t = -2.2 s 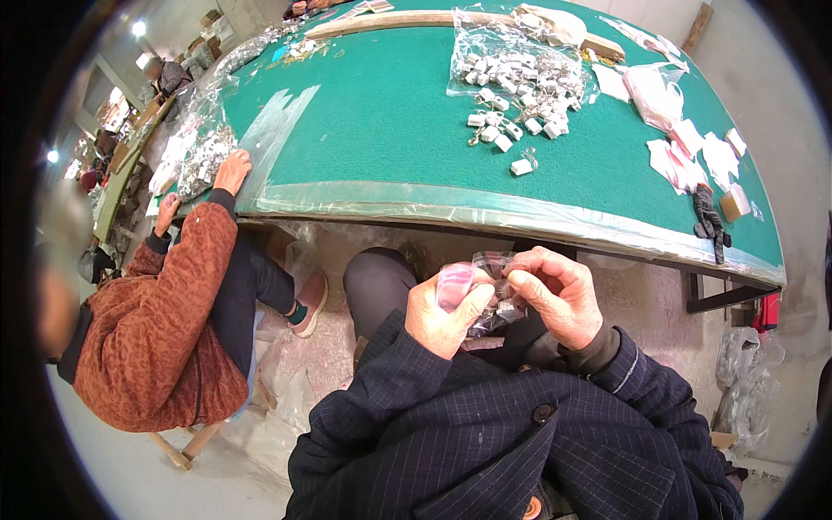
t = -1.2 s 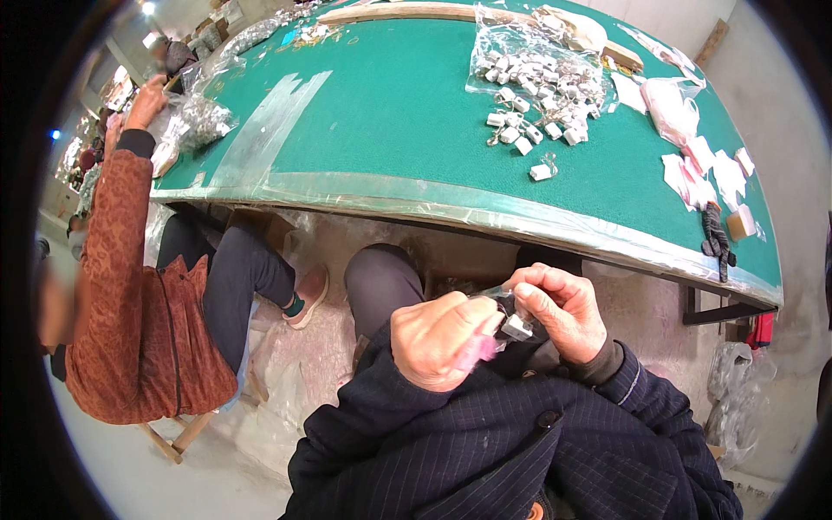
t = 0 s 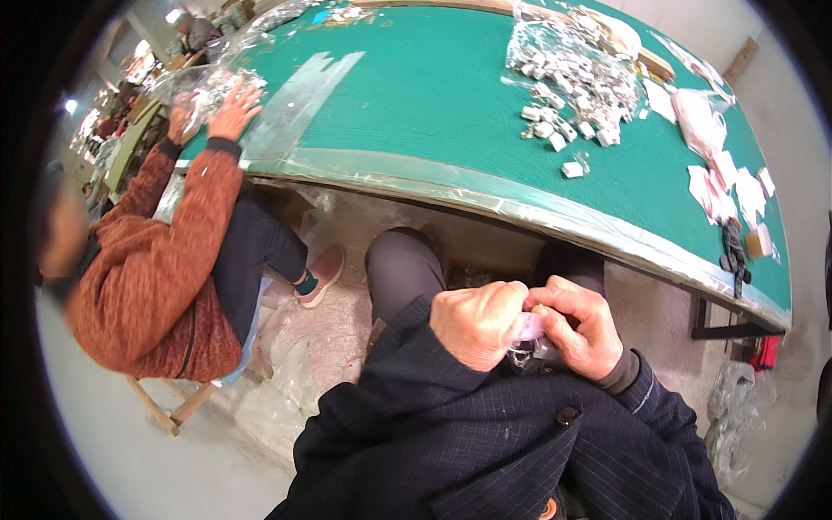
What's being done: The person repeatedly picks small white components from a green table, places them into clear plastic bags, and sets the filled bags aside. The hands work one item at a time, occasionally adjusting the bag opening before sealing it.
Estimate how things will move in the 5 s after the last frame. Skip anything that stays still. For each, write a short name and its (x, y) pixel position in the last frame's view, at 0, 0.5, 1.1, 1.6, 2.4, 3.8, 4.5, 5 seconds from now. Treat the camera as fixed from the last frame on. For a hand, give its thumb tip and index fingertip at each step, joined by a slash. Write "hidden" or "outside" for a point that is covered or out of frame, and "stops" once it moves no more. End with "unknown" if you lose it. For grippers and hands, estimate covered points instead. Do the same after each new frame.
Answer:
stack of clear bags with pink strips: (524, 326) (326, 303) (349, 286) (481, 284) (485, 282) (406, 106) (507, 249) (487, 262)
clear bag with a white padlock: (526, 346) (528, 328) (525, 298) (526, 307) (521, 323) (433, 78) stops
left hand: (518, 316)/(519, 298) (334, 320)/(341, 318) (392, 301)/(400, 289) (515, 292)/(519, 281) (518, 296)/(517, 290) (436, 104)/(437, 102) (529, 250)/(556, 230) (521, 261)/(527, 264)
right hand: (537, 312)/(527, 304) (539, 305)/(528, 307) (546, 278)/(535, 276) (553, 287)/(547, 277) (550, 294)/(536, 290) (600, 297)/(599, 304) (538, 276)/(533, 268) (571, 273)/(556, 284)

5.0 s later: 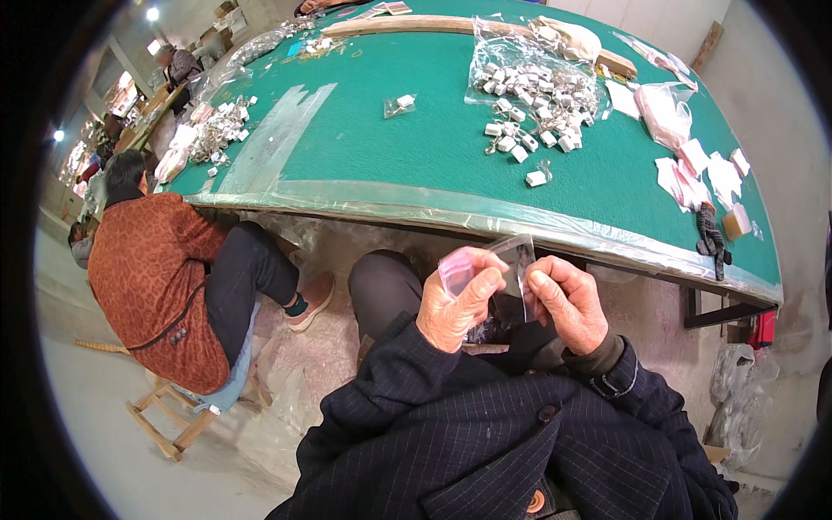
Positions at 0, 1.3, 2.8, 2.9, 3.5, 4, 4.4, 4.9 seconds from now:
stack of clear bags with pink strips: (456, 273) (466, 269) (505, 302) (505, 302) (501, 296) (500, 295) (502, 305) (494, 296)
small clear plastic bag: (515, 276) (506, 267) (520, 309) (520, 309) (527, 316) (531, 310) stops
white padlock with keys: (536, 178) (536, 181) hidden hidden hidden hidden hidden (540, 313)
left hand: (486, 269)/(495, 271) (489, 269)/(484, 273) (516, 311)/(513, 294) (516, 310)/(513, 292) (520, 308)/(514, 297) (520, 304)/(513, 297) (529, 318)/(520, 312) (524, 304)/(521, 287)
right hand: (536, 275)/(525, 287) (544, 179)/(555, 178) (542, 299)/(527, 287) (541, 299)/(526, 287) (533, 294)/(526, 282) (538, 288)/(537, 271) (537, 293)/(534, 272) (532, 285)/(536, 264)

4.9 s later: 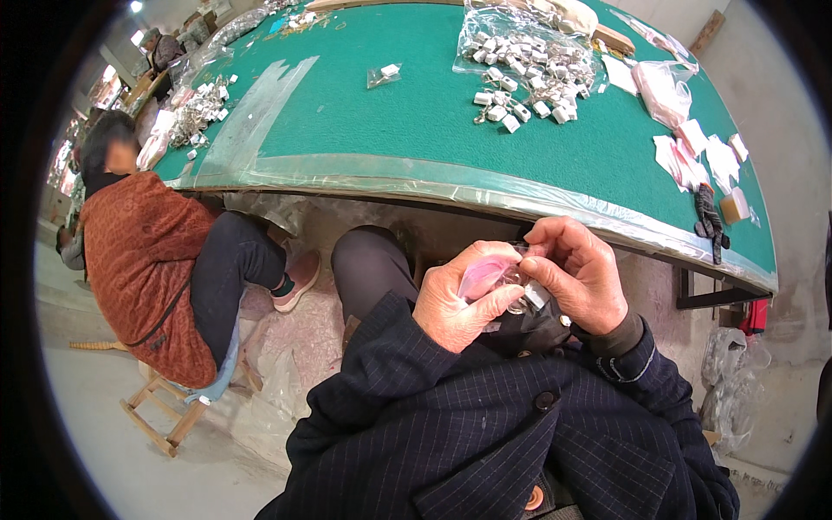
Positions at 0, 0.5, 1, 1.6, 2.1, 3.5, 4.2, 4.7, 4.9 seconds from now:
stack of clear bags with pink strips: (484, 276) (478, 270) (482, 282) (499, 295) (488, 284) (369, 267) (429, 274) (441, 258) (364, 159)
small clear plastic bag: (526, 292) (517, 282) (520, 277) (525, 300) (516, 278) (495, 289) (496, 304) (491, 300) (439, 173)
white padlock with keys: (534, 295) (528, 296) (529, 293) (530, 309) (525, 299) (512, 313) (497, 315) (498, 306) (444, 178)
left hand: (516, 284)/(513, 266) (516, 286)/(505, 279) (507, 289)/(504, 281) (516, 306)/(521, 295) (507, 287)/(512, 272) (403, 276)/(408, 252) (468, 280)/(472, 286) (478, 277)/(480, 271) (405, 154)/(414, 154)
right hand: (525, 264)/(529, 241) (530, 266)/(532, 246) (532, 273)/(535, 248) (533, 275)/(530, 259) (542, 270)/(532, 265) (522, 277)/(513, 269) (550, 264)/(531, 268) (511, 267)/(499, 256) (543, 212)/(524, 200)

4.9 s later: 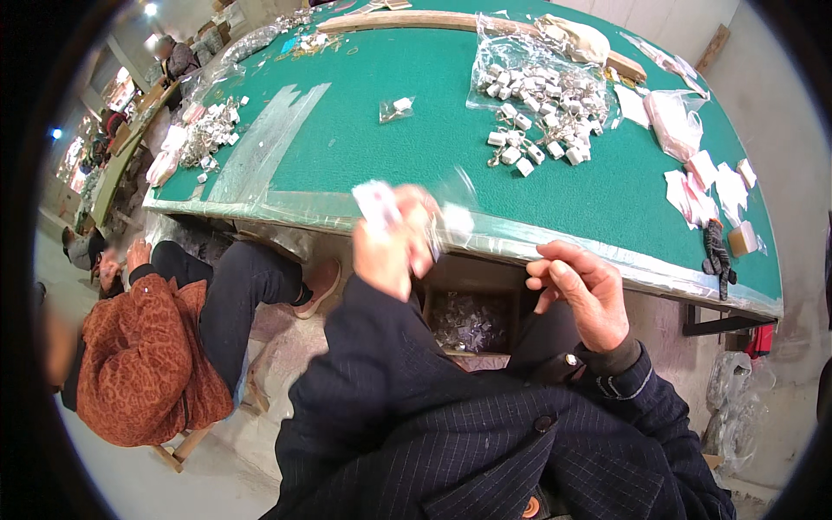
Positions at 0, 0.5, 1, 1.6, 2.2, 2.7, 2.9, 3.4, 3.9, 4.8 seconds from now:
stack of clear bags with pink strips: (377, 205) (460, 267) (487, 305) (465, 308) (470, 303) (535, 194) (505, 192) (499, 290) (471, 305) (459, 277)
small clear plastic bag: (451, 214) (380, 91) stops
white padlock with keys: (456, 220) (377, 93) stops
small clear plastic bag: hidden hidden hidden (524, 321) (549, 318) (599, 263) (588, 279) (535, 316) (520, 311) (499, 268)
empty clear plastic bag: hidden hidden hidden hidden (523, 321) (558, 216) stops
left hand: (419, 203)/(428, 201) (484, 263)/(508, 269) (512, 309)/(541, 283) (500, 309)/(508, 312) (511, 301)/(505, 298) (539, 201)/(533, 186) (537, 195)/(518, 170) (531, 302)/(532, 279) (510, 311)/(503, 273) (491, 284)/(479, 286)
right hand: (555, 268)/(537, 253) outside (511, 331)/(509, 322) (543, 314)/(529, 321) (538, 304)/(557, 314) (618, 242)/(615, 251) (597, 255)/(599, 263) (543, 290)/(540, 296) (523, 288)/(521, 297) (533, 178)/(536, 175)

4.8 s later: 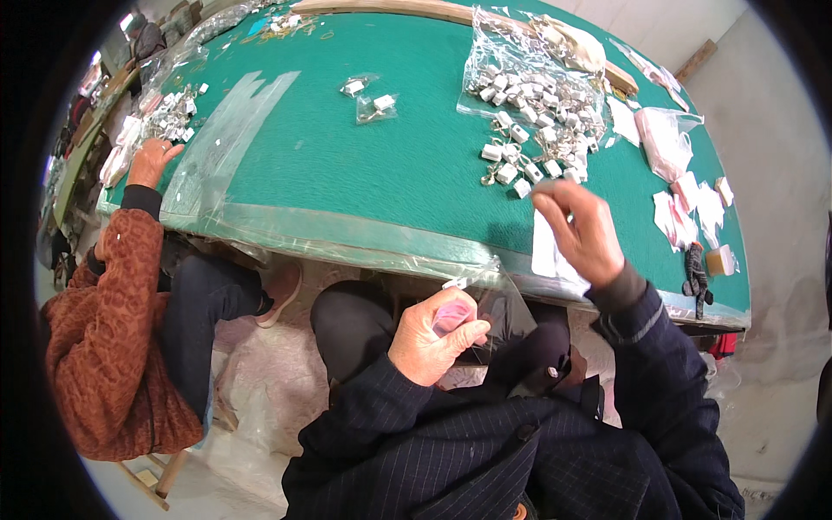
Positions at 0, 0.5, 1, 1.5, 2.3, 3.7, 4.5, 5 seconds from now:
stack of clear bags with pink strips: (452, 316) (439, 311) (457, 322) (485, 366) (505, 385) (502, 387) (494, 385) (477, 379)
small clear plastic bag: (497, 307) (475, 307) (490, 311) (509, 335) (519, 376) (536, 381) (538, 392) (513, 379)
white padlock with keys: (523, 188) (521, 190) (496, 226) (527, 354) hidden (546, 402) (541, 414) (523, 401)
left hand: (489, 325)/(474, 325) (461, 308)/(458, 313) (480, 324)/(476, 322) (493, 356)/(497, 348) (515, 393)/(517, 376) (529, 396)/(523, 385) (524, 396)/(523, 386) (510, 378)/(502, 372)
right hand: (535, 206)/(537, 201) (520, 158)/(520, 152) (530, 219)/(526, 204) (562, 354)/(551, 343) (542, 395)/(533, 385) (535, 384)/(542, 368) (541, 362)/(537, 353) (536, 364)/(534, 345)

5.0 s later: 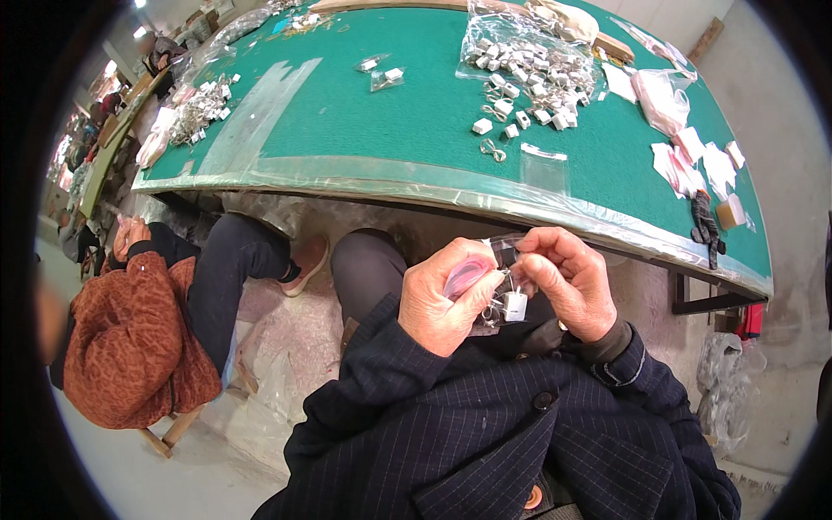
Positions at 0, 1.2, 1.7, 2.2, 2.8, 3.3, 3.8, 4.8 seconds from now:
stack of clear bags with pink strips: (467, 277) (490, 293) (475, 296) (273, 289) (415, 277) (434, 275) (381, 164) (478, 265)
small clear plastic bag: (506, 286) (506, 302) (494, 327) (492, 291) (486, 306) (484, 304) (397, 89) (397, 89)
white padlock with keys: (515, 307) (515, 314) (507, 332) (510, 313) (493, 317) (495, 314) (402, 87) (402, 87)
left hand: (499, 277)/(491, 271) (492, 274)/(491, 256) (464, 276)/(466, 260) (297, 280)/(294, 265) (460, 281)/(460, 278) (463, 291)/(465, 284) (401, 153)/(410, 145) (483, 268)/(514, 228)
right hand: (524, 265)/(523, 251) (513, 276)/(504, 261) (492, 294)/(482, 277) (506, 273)/(499, 265) (516, 281)/(503, 279) (503, 280)/(497, 264) (533, 299)/(498, 252) (510, 262)/(504, 274)

